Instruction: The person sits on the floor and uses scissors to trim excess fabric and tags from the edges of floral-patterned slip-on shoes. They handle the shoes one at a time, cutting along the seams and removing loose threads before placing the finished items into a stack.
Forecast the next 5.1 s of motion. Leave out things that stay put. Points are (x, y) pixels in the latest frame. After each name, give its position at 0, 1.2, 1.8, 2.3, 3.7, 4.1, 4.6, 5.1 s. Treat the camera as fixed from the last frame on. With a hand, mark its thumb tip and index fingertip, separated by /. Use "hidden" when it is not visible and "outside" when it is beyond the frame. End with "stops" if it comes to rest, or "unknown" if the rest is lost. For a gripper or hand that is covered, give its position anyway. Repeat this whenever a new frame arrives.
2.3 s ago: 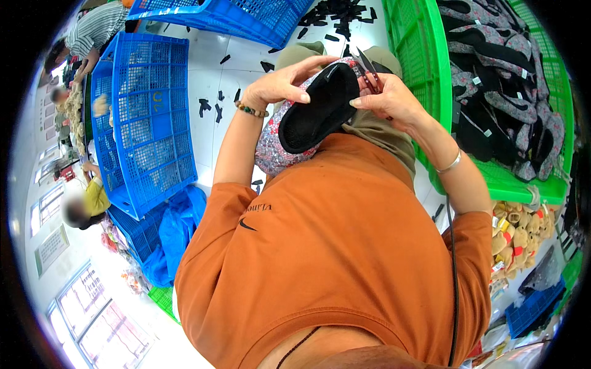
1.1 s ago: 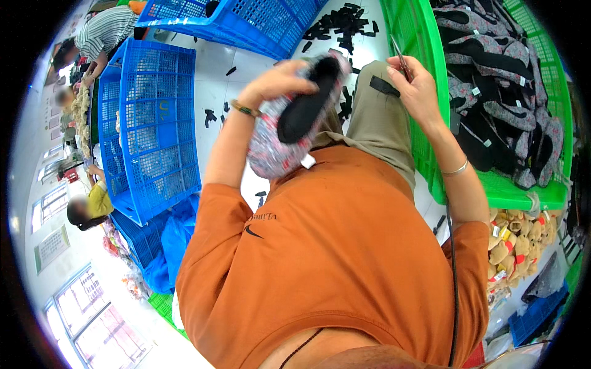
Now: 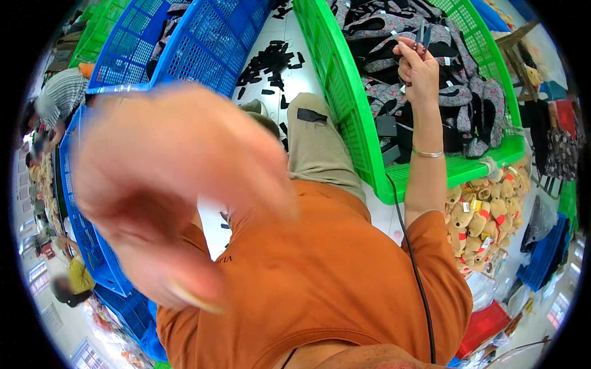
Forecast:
small scissors: (423, 39) (437, 45) (470, 101) hidden hidden hidden hidden hidden
bunch of floral slip-on shoes: hidden hidden (450, 95) (443, 96) (471, 111) (470, 89) (454, 103) (449, 64)
left hand: (189, 328)/(240, 221) outside/(389, 352) (237, 120)/(233, 109) (233, 118)/(238, 107) (227, 116)/(233, 105) (230, 111)/(237, 103) (234, 111)/(239, 103) (211, 96)/(211, 88)
right hand: (403, 44)/(399, 39) (422, 41)/(420, 41) (460, 98)/(456, 100) (444, 96)/(447, 107) (485, 108)/(490, 106) (473, 88)/(474, 92) (452, 104)/(459, 116) (457, 58)/(464, 51)

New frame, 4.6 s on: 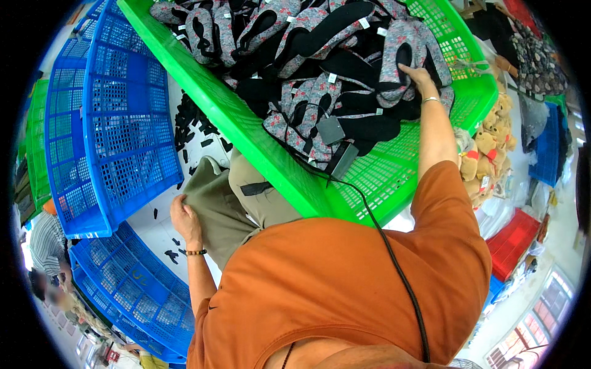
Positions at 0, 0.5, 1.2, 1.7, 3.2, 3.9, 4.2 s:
small scissors: hidden hidden hidden (286, 79) (434, 70) (418, 73) (397, 56)
bunch of floral slip-on shoes: (399, 63) (372, 49) (227, 233) (251, 240) (250, 230) (251, 226) (252, 225)
bunch of floral slip-on shoes: hidden hidden (441, 89) (441, 89) (422, 61) (420, 73) (400, 75)
left hand: (185, 207)/(184, 196) (158, 216)/(153, 207) (196, 218)/(207, 206) (248, 240)/(242, 211) (251, 227)/(244, 215) (246, 223)/(242, 209) (245, 223)/(238, 210)
right hand: (398, 66)/(410, 72) (380, 38)/(387, 17) (233, 252)/(224, 246) (303, 89)/(304, 80) (429, 74)/(438, 68) (412, 76)/(420, 81) (390, 59)/(398, 70)

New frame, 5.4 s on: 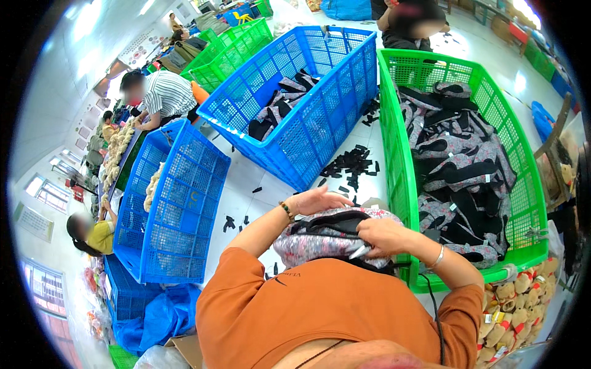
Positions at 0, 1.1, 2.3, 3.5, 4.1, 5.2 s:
small scissors: (360, 250) (479, 195) hidden hidden hidden hidden
bunch of floral slip-on shoes: (319, 231) (314, 246) (322, 245) stops
bunch of floral slip-on shoes: (328, 245) (337, 255) stops
left hand: (329, 187)/(353, 202) (356, 240)/(360, 216) (352, 240)/(352, 215) stops
right hand: (367, 251)/(369, 240) (490, 206)/(490, 212) (485, 238)/(485, 238) (473, 239)/(478, 237) (472, 243)/(477, 240) unknown

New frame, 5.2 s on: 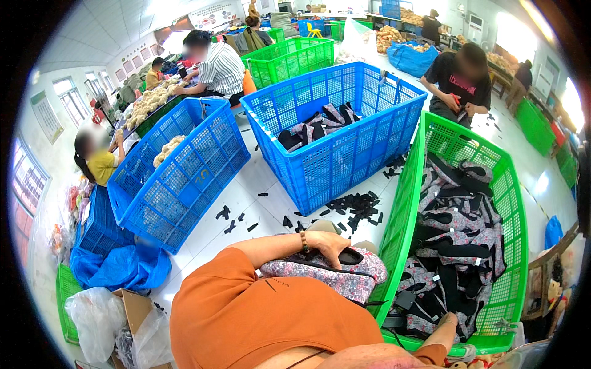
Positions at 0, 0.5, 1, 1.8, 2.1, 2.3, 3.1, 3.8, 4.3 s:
small scissors: hidden hidden hidden hidden (316, 277) (328, 293) (348, 253) (361, 231) (372, 226)
floral slip-on shoe: (346, 259) (343, 259) (343, 256) (335, 242) (348, 239) (341, 240) (358, 207) (347, 229) (346, 243)
bunch of floral slip-on shoes: (305, 266) (306, 266) (319, 263) (314, 258) (314, 252) stops
floral slip-on shoes with black trim: hidden hidden (446, 301) (372, 262) (308, 282) (298, 290) (304, 289) stops
left hand: (337, 271)/(345, 250) (334, 270)/(342, 250) (339, 268)/(353, 251) (328, 257)/(345, 234) (338, 245)/(348, 225) (337, 237)/(336, 231) (352, 194)/(354, 195) (346, 216)/(343, 214) (346, 233)/(351, 231)

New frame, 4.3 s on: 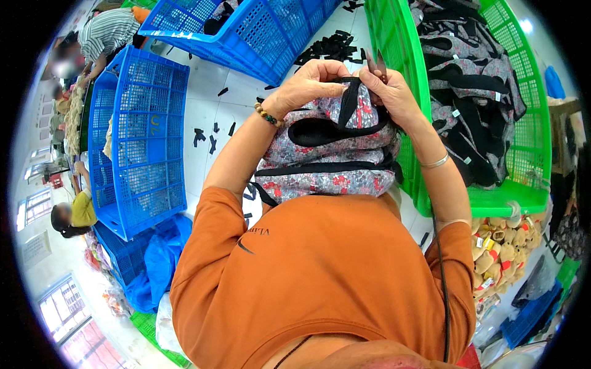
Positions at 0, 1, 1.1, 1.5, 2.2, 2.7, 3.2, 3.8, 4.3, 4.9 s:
small scissors: (378, 68) (381, 102) (378, 101) (372, 100) (372, 106) (385, 98) (357, 111) (384, 98) (374, 109) (408, 54)
floral slip-on shoe: (351, 103) (345, 119) (346, 121) (347, 122) (348, 124) (351, 125) (334, 118) (336, 112) (334, 102) (323, 89)
left hand: (344, 89)/(349, 84) (346, 87)/(356, 82) (348, 87)/(355, 83) (350, 81)/(358, 82) (351, 81)/(358, 83) (340, 75)/(352, 86) (281, 54)/(276, 39) (345, 149)/(351, 123) (334, 148)/(346, 124) (272, 83)/(294, 72)
right hand: (363, 72)/(359, 82) (386, 113)/(401, 106) (381, 112)/(399, 104) (373, 110)/(394, 102) (375, 111)/(394, 105) (377, 101)/(380, 99) (353, 131)/(362, 117) (376, 112)/(377, 112) (364, 113)/(370, 108) (404, 63)/(397, 64)

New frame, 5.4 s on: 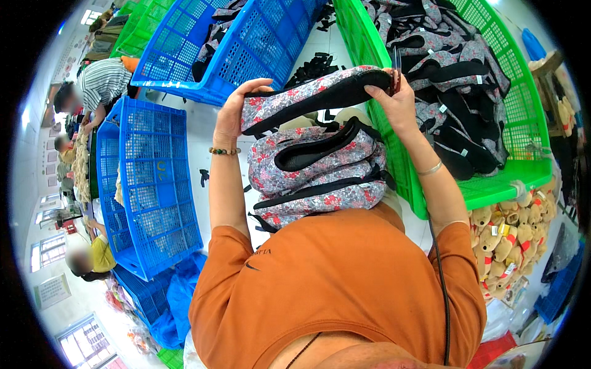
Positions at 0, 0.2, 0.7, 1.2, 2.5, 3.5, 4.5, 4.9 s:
small scissors: (397, 74) (396, 76) (360, 88) (363, 85) (366, 88) (377, 94) (383, 80) (359, 100)
floral slip-on shoe: (314, 97) (331, 91) (333, 94) (335, 97) (310, 106) (301, 111) (305, 112) (296, 111)
left hand: (244, 95)/(268, 82) (296, 114)/(295, 86) (314, 117)/(312, 94) (316, 119)/(313, 97) (296, 106)/(302, 85) (289, 89)/(300, 90) (293, 90)/(311, 92) (283, 89)/(299, 89)
right hand: (367, 86)/(376, 76) (366, 89)/(375, 80) (360, 97)/(375, 87) (361, 92)/(379, 93) (364, 94)/(377, 90) (359, 93)/(364, 91) (382, 82)/(383, 70) (353, 109)/(349, 101)

